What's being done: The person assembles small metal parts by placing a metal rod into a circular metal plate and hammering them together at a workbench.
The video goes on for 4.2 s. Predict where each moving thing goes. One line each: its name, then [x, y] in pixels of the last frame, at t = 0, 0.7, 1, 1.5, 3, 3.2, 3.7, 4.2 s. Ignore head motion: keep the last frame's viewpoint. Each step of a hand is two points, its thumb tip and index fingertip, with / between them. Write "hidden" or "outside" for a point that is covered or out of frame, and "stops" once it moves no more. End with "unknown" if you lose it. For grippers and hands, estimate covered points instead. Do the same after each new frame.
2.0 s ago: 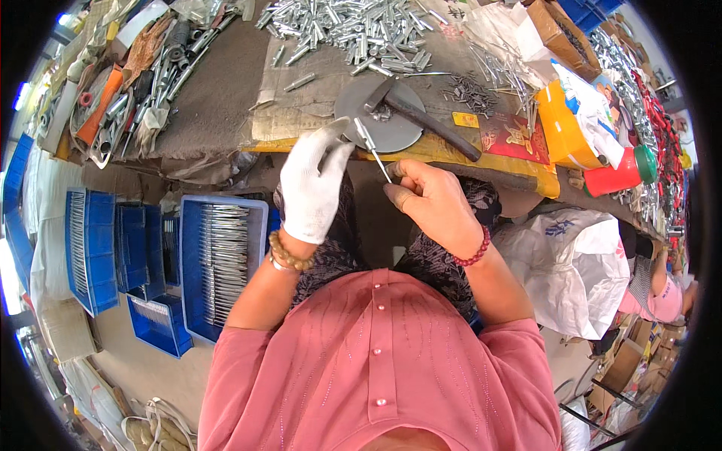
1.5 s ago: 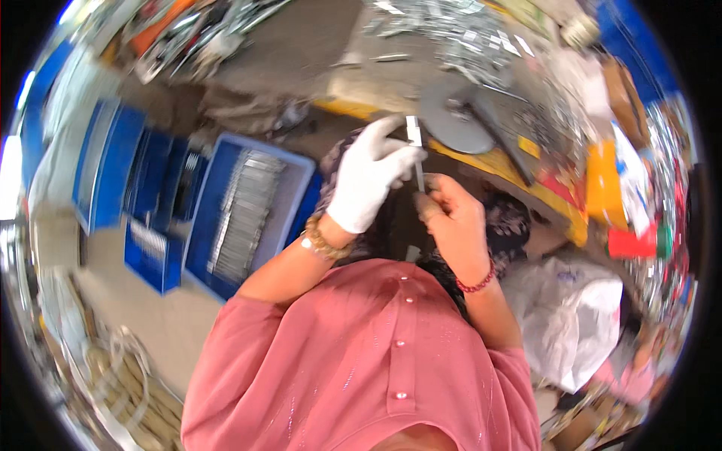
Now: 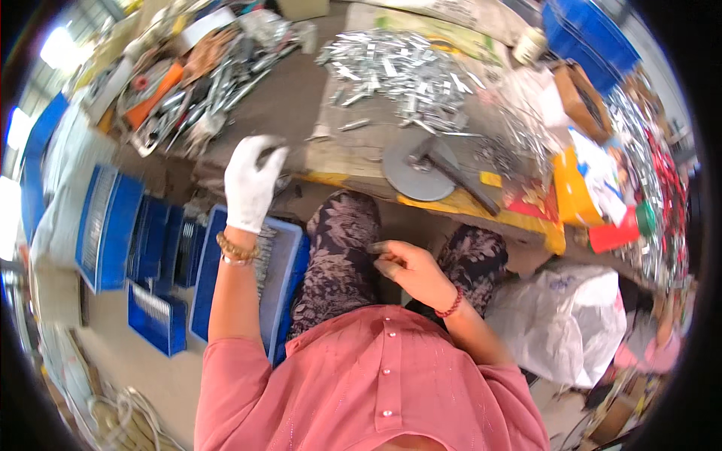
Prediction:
silver metal sleeve: [354, 125] [382, 159] [391, 176] [396, 180] [397, 182] [399, 182] [400, 181] hidden
thin metal rod: [460, 134] [455, 132] [453, 131] [419, 186] [428, 190] [429, 190] [412, 184] hidden
small dark pin: hidden hidden hidden hidden hidden [455, 142] [413, 168] hidden
left hand: [277, 154]/[273, 147] [378, 163]/[374, 157] [389, 182]/[387, 175] [391, 185]/[389, 178] [388, 187]/[388, 182] [389, 187]/[390, 182] stops
right hand: [378, 267]/[373, 251] [462, 135]/[461, 133] [462, 146]/[460, 137] [443, 197]/[444, 198] [458, 144]/[464, 141] [461, 142]/[463, 148] [423, 177]/[426, 171] [413, 183]/[414, 178]

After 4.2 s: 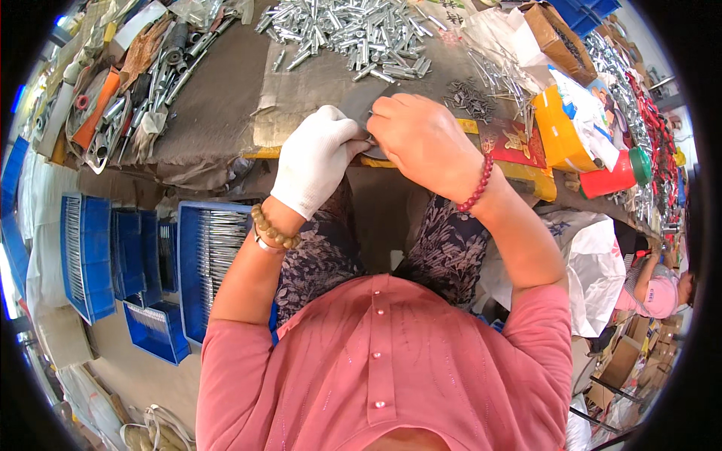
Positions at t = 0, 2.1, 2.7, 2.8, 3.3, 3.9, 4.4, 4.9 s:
dark-handled hammer: [411, 123] [411, 123] [418, 126] [408, 133] [406, 123] [414, 135] [409, 139] [407, 144]
thin metal rod: hidden [380, 141] [400, 143] [395, 143] [391, 139] [391, 140] [388, 138] [392, 134]
right hand: [382, 141]/[383, 135] [387, 142]/[388, 125] [448, 157]/[434, 127] [441, 162]/[424, 131] [439, 163]/[418, 129] [433, 172]/[415, 138] [445, 172]/[426, 143] [438, 175]/[419, 143]

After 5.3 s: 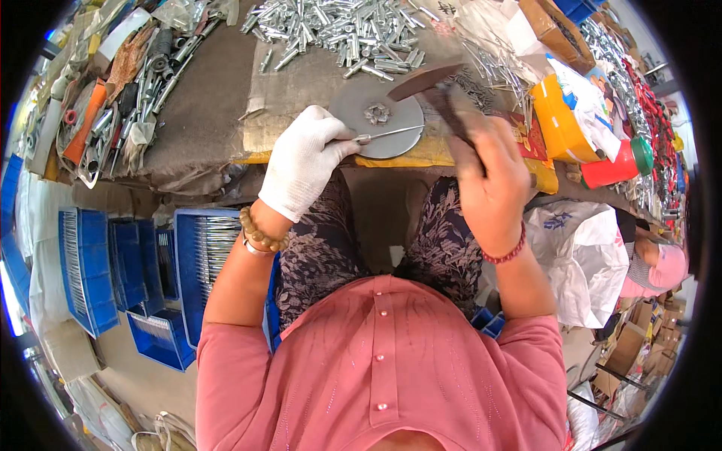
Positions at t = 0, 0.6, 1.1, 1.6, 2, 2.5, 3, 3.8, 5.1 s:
dark-handled hammer: [444, 108] [403, 112] [399, 112] [413, 135] [393, 150] [426, 120] [412, 120] [417, 105] [394, 126]
silver metal sleeve: [359, 140] [361, 140] [353, 139] [351, 139] [345, 139] [349, 136] [350, 137] [342, 135] [330, 164]
thin metal rod: [397, 131] [393, 133] [391, 137] [385, 135] [392, 132] [391, 133] [388, 132] [375, 125] [357, 111]
left hand: [350, 147]/[346, 140] [348, 150]/[358, 136] [348, 148]/[348, 137] [342, 149]/[338, 138] [339, 150]/[334, 139] [338, 148]/[332, 138] [340, 149]/[335, 137] [334, 142]/[340, 117] [314, 174]/[329, 155]
right hand: [457, 142]/[452, 107] [425, 135]/[416, 110] [428, 144]/[424, 132] [435, 171]/[432, 136] [433, 192]/[410, 154] [451, 178]/[437, 143] [439, 164]/[427, 127] [435, 142]/[432, 115] [420, 156]/[414, 134]

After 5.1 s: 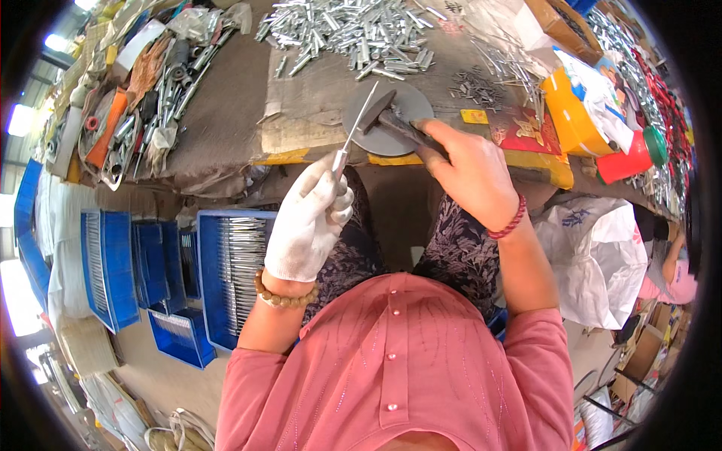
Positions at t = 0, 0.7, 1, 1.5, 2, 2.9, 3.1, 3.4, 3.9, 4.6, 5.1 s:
dark-handled hammer: [400, 126] [397, 119] [397, 119] [397, 119] [397, 119] [417, 102] [414, 102] [424, 109] stops
silver metal sleeve: [340, 165] [398, 194] [382, 166] [331, 141] [327, 118] [332, 137] [331, 138] [331, 139] [324, 144] stops
thin metal rod: [362, 114] [405, 140] [429, 135] [361, 135] [354, 104] [372, 130] [371, 135] [370, 128] stops
left hand: [324, 175]/[338, 156] [378, 189]/[390, 182] [373, 178]/[370, 167] [329, 146]/[324, 140] [327, 123]/[320, 116] [327, 143]/[322, 136] [328, 145]/[323, 138] [330, 147]/[325, 141] [323, 152]/[318, 139] [280, 130]/[281, 115] [244, 121]/[247, 109]
right hand: [428, 154]/[421, 133] [389, 162]/[391, 160] [408, 143]/[404, 142] [392, 137]/[389, 133] [374, 93]/[371, 86] [431, 115]/[430, 92] [423, 119]/[422, 97] [420, 149]/[419, 133] [452, 168]/[457, 158] [514, 110]/[517, 94] [532, 109]/[533, 92]

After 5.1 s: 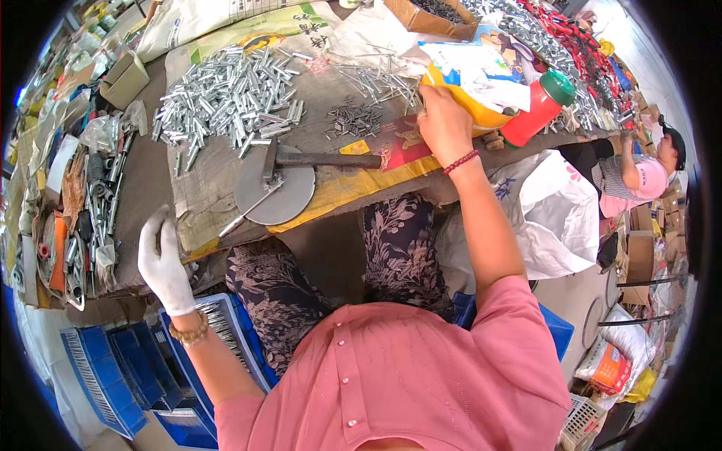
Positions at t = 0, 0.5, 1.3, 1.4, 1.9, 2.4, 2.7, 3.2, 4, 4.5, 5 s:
dark-handled hammer: [314, 160] [314, 160] [314, 160] [314, 160] [302, 157] [334, 137] [322, 182] [329, 193] [208, 181] [223, 173] [228, 172]
long steel nail punch: hidden hidden [322, 275] [321, 277] [193, 199] [215, 208] [208, 205] [215, 207] stops
left hand: [165, 222]/[164, 209] [172, 203]/[171, 192] [295, 271]/[300, 252] [293, 274]/[298, 254] [214, 206]/[215, 207] [235, 212]/[230, 214] [231, 210]/[227, 215] [233, 212]/[230, 218] [242, 209]/[235, 214] stops
right hand: [423, 111]/[420, 94] [362, 82]/[357, 69] [317, 274]/[295, 228] [312, 273]/[296, 235] [327, 165]/[320, 148] [346, 163]/[341, 145] [340, 204]/[335, 184] [342, 218]/[334, 198] [266, 193]/[224, 181] [276, 189]/[233, 174] [276, 190]/[240, 170]

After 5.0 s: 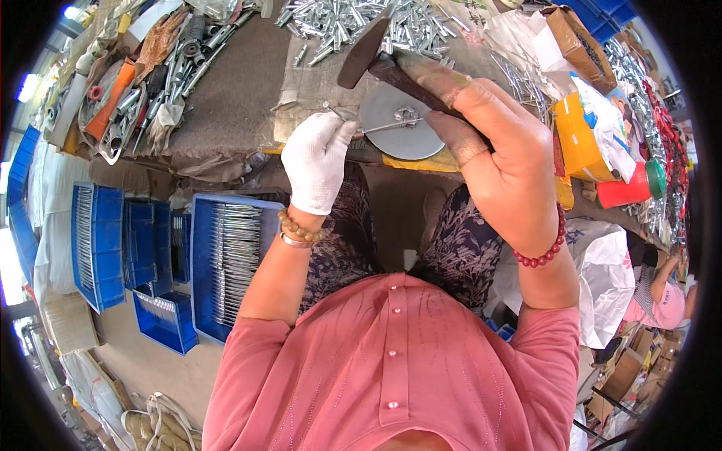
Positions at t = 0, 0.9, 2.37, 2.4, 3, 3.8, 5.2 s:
dark-handled hammer: [398, 78] [392, 77] [377, 61] [379, 62] [381, 80] [339, 71] [357, 90]
long steel nail punch: [335, 112] [338, 115] [336, 115] [336, 115] [340, 113] [347, 113] [351, 114]
right hand: [446, 122]/[427, 82] [448, 119]/[415, 78] [455, 109]/[409, 69] [454, 110]/[413, 71] [446, 122]/[421, 85] [429, 119]/[380, 83] [435, 121]/[389, 85]

